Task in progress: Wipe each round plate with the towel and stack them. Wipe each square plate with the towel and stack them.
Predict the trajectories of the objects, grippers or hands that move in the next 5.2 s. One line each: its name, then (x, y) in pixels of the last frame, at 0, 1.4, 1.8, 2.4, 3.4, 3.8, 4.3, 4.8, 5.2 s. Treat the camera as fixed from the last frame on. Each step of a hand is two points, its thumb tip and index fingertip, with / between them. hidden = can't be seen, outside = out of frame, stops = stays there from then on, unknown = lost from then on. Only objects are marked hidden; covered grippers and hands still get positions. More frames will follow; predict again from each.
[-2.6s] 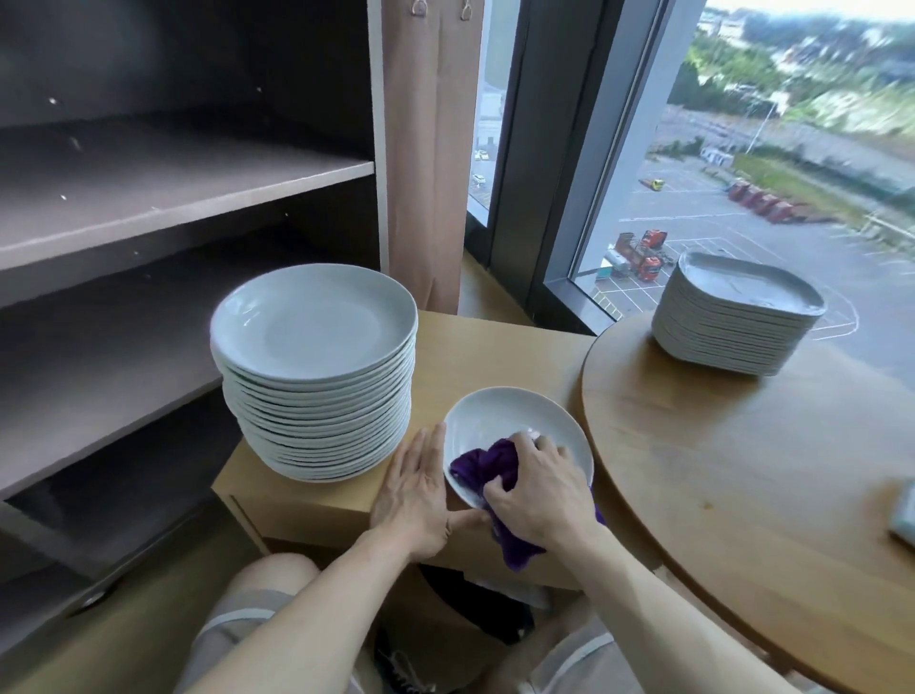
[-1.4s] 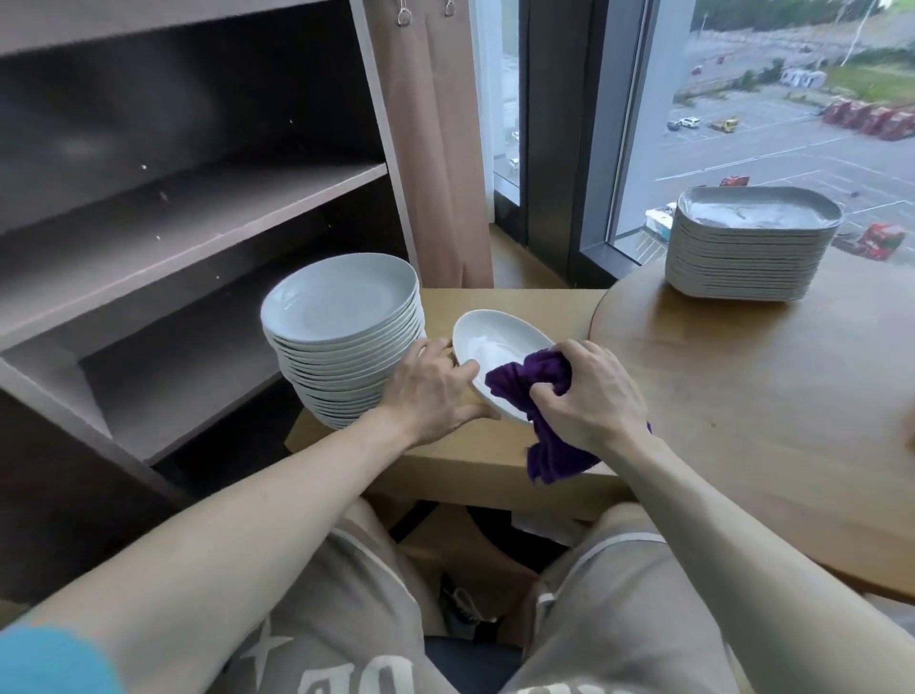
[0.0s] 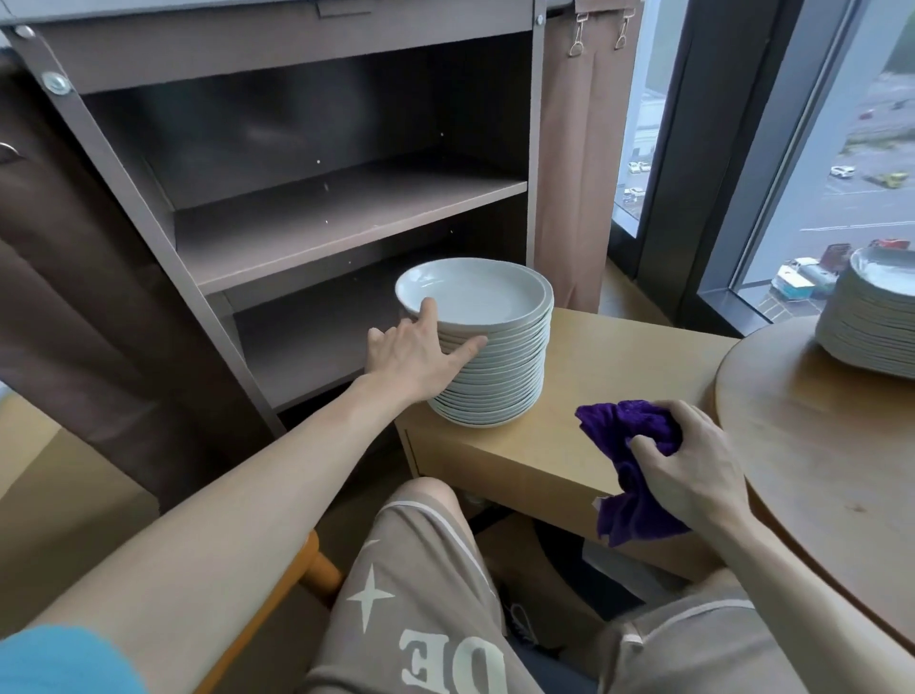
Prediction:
purple towel: (629, 461) (591, 407) (604, 445) (556, 441) (582, 380) (582, 373) (597, 410) (730, 396) outside
white round plate: (472, 292) (480, 298) (478, 296) (493, 291) (518, 241) stops
stack of white round plates: (480, 355) (482, 349) (482, 345) (495, 342) (513, 290) stops
left hand: (481, 337)/(430, 307) (467, 424)/(430, 351) (466, 419)/(441, 362) (468, 413)/(455, 364) (501, 352)/(479, 308) (508, 355)/(470, 316) (520, 395)/(504, 363) (715, 370)/(730, 335) (811, 381)/(791, 335)
right hand: (638, 437)/(639, 418) (579, 409)/(613, 383) (585, 454)/(623, 416) (518, 402)/(554, 370) (543, 344)/(568, 318) (555, 348)/(574, 321) (581, 407)/(599, 379) (730, 368)/(748, 353) outside

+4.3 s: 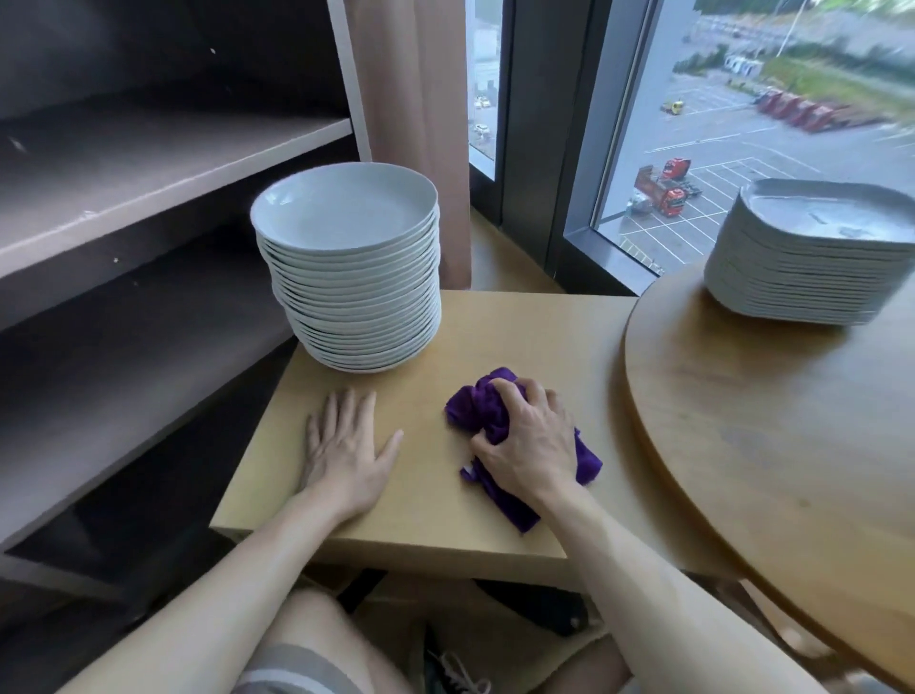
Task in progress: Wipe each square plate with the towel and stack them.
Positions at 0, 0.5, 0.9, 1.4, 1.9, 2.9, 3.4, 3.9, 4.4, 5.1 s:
purple towel: (497, 429) (660, 404) (874, 428) (884, 341) (867, 343) (878, 463) (877, 541) (895, 544) (854, 558) (707, 531)
stack of white rectangular plates: (809, 255) (809, 255) (809, 255) (809, 255) (813, 250) (822, 351) (804, 418) (796, 420) (717, 408) (554, 404)
white rectangular plate: (829, 213) (829, 213) (829, 213) (829, 213) (832, 211) (844, 309) (829, 379) (822, 379) (739, 371) (559, 374)
left hand: (396, 429)/(367, 385) (640, 374)/(646, 319) (725, 351)/(694, 296) (770, 322)/(704, 243) (782, 315)/(717, 249) (793, 438)/(706, 339) (774, 517)/(667, 400) (749, 539)/(666, 397) (660, 507)/(614, 386) (522, 509)/(483, 415)
right hand: (477, 431)/(492, 386) (659, 371)/(670, 341) (884, 382)/outside outside (903, 281)/(876, 270) (914, 390)/(884, 371) outside/(900, 437) (913, 433)/(862, 420) (764, 514)/(774, 406) (605, 488)/(639, 392)

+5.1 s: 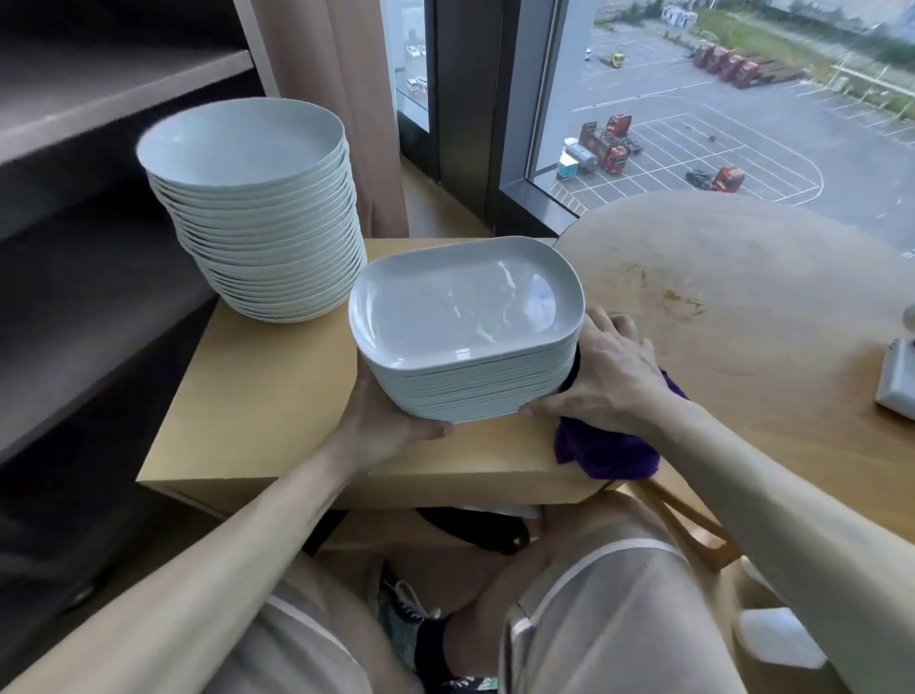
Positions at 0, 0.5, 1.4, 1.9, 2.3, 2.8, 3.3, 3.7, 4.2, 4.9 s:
purple towel: (606, 436) (584, 436) (598, 408) (573, 408) (598, 343) (523, 350) (458, 363) (442, 380) (458, 390) (509, 370)
stack of white rectangular plates: (469, 335) (435, 334) (409, 356) (425, 358) (465, 371) stops
white rectangular plate: (467, 303) (433, 302) (406, 328) (422, 326) (467, 333) stops
left hand: (447, 435)/(410, 356) (411, 438)/(392, 376) (383, 447)/(366, 372) (389, 450)/(376, 373) (383, 471)/(361, 326) (369, 306)/(381, 281) (364, 303)/(387, 282) (352, 302)/(385, 294) (357, 302)/(381, 284) (362, 315)/(374, 291)
right hand: (519, 408)/(552, 323) (484, 407)/(522, 332) (524, 403)/(514, 373) (547, 359)/(547, 313) (606, 285)/(607, 245) (507, 301)/(513, 285) (413, 312)/(415, 294) (385, 329)/(374, 310) (406, 346)/(398, 325) (457, 305)/(480, 284)

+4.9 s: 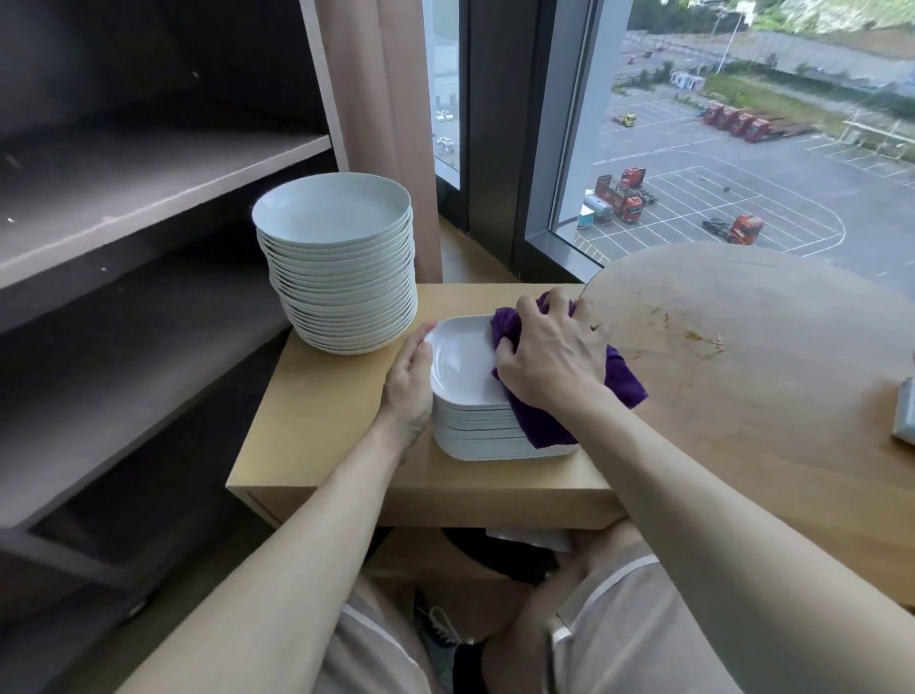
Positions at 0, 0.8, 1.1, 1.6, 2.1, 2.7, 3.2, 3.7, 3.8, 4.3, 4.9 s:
purple towel: (550, 393) (510, 415) (562, 422) (549, 384) (498, 406) (593, 420) (554, 397) (526, 423) (537, 424) (582, 412) (574, 403)
white rectangular plate: (512, 361) (512, 361) (512, 361) (512, 361) (512, 361) (512, 361) (512, 361) (512, 361) (512, 361) (526, 354) (420, 361)
left hand: (425, 345)/(434, 326) (418, 338)/(440, 321) (420, 340)/(439, 320) (422, 339)/(438, 322) (424, 340)/(442, 324) (435, 348)/(451, 330) (437, 343)/(455, 328) (428, 345)/(444, 324) (428, 345)/(444, 325) (432, 330)/(440, 353) (306, 337)/(320, 369)
right hand: (507, 338)/(524, 320) (457, 375)/(458, 358) (502, 379)/(506, 365) (501, 345)/(503, 323) (446, 364)/(442, 345) (538, 375)/(537, 363) (494, 341)/(505, 326) (464, 385)/(472, 372) (485, 384)/(484, 372) (548, 371)/(546, 348) (560, 394)/(558, 358)

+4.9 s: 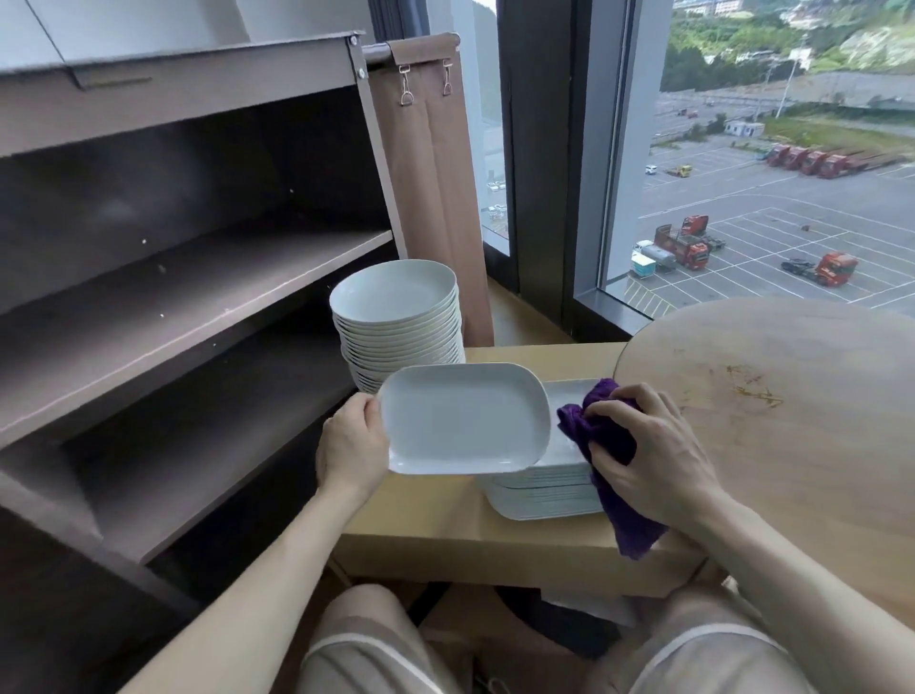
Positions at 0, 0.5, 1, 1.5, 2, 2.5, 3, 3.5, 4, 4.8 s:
purple towel: (608, 458) (609, 462) (608, 467) (630, 441) (549, 450) (565, 476) (648, 457) (561, 442) (594, 491) (577, 452)
white rectangular plate: (463, 419) (396, 473) (409, 472) stops
left hand: (370, 400)/(380, 427) (315, 474)/(325, 502) (383, 474)/(353, 446) (495, 453)/(489, 409) (508, 455)/(474, 402) (510, 476)/(472, 406) (506, 490)/(476, 410) (506, 493)/(467, 410) (503, 490)/(473, 411) (495, 499)/(465, 401)
right hand: (593, 449)/(590, 415) (588, 445)/(586, 416) (586, 444)/(583, 417) (595, 391)/(600, 372) (493, 414)/(499, 401) (518, 441)/(514, 433) (590, 411)/(592, 405) (485, 422)/(494, 407) (540, 443)/(550, 445) (516, 399)/(518, 385)

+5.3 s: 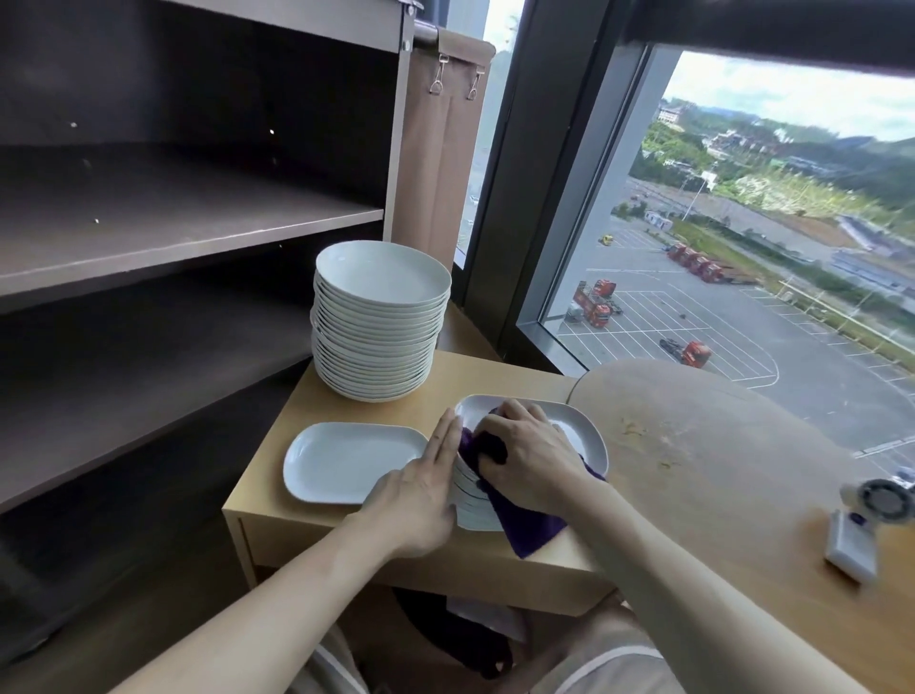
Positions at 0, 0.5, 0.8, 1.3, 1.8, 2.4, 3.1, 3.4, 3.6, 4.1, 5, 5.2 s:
purple towel: (522, 494) (586, 478) (554, 472) (519, 491) (587, 500) (571, 475) (566, 493) (552, 489) (533, 485) (521, 475) (542, 483) (544, 486)
white rectangular plate: (532, 436) (532, 436) (532, 436) (532, 436) (532, 436) (527, 441) (523, 435) (510, 426) (488, 425) (427, 417) (363, 460) (366, 459)
left hand: (450, 501)/(459, 410) (448, 498)/(470, 432) (452, 502)/(469, 420) (450, 499)/(460, 409) (453, 499)/(459, 411) (474, 476)/(479, 460) (474, 467)/(471, 441) (457, 432)/(459, 413) (434, 422)/(440, 400) (347, 400)/(373, 381) (317, 450)/(292, 428) (372, 465)/(313, 431)
right hand: (474, 452)/(475, 437) (543, 431)/(550, 417) (518, 416)/(529, 403) (471, 448)/(470, 428) (549, 455)/(547, 434) (553, 470)/(569, 428) (545, 463)/(550, 433) (526, 455)/(530, 428) (509, 452)/(513, 428) (507, 451)/(511, 420) (528, 456)/(536, 433) (527, 458)/(535, 435)

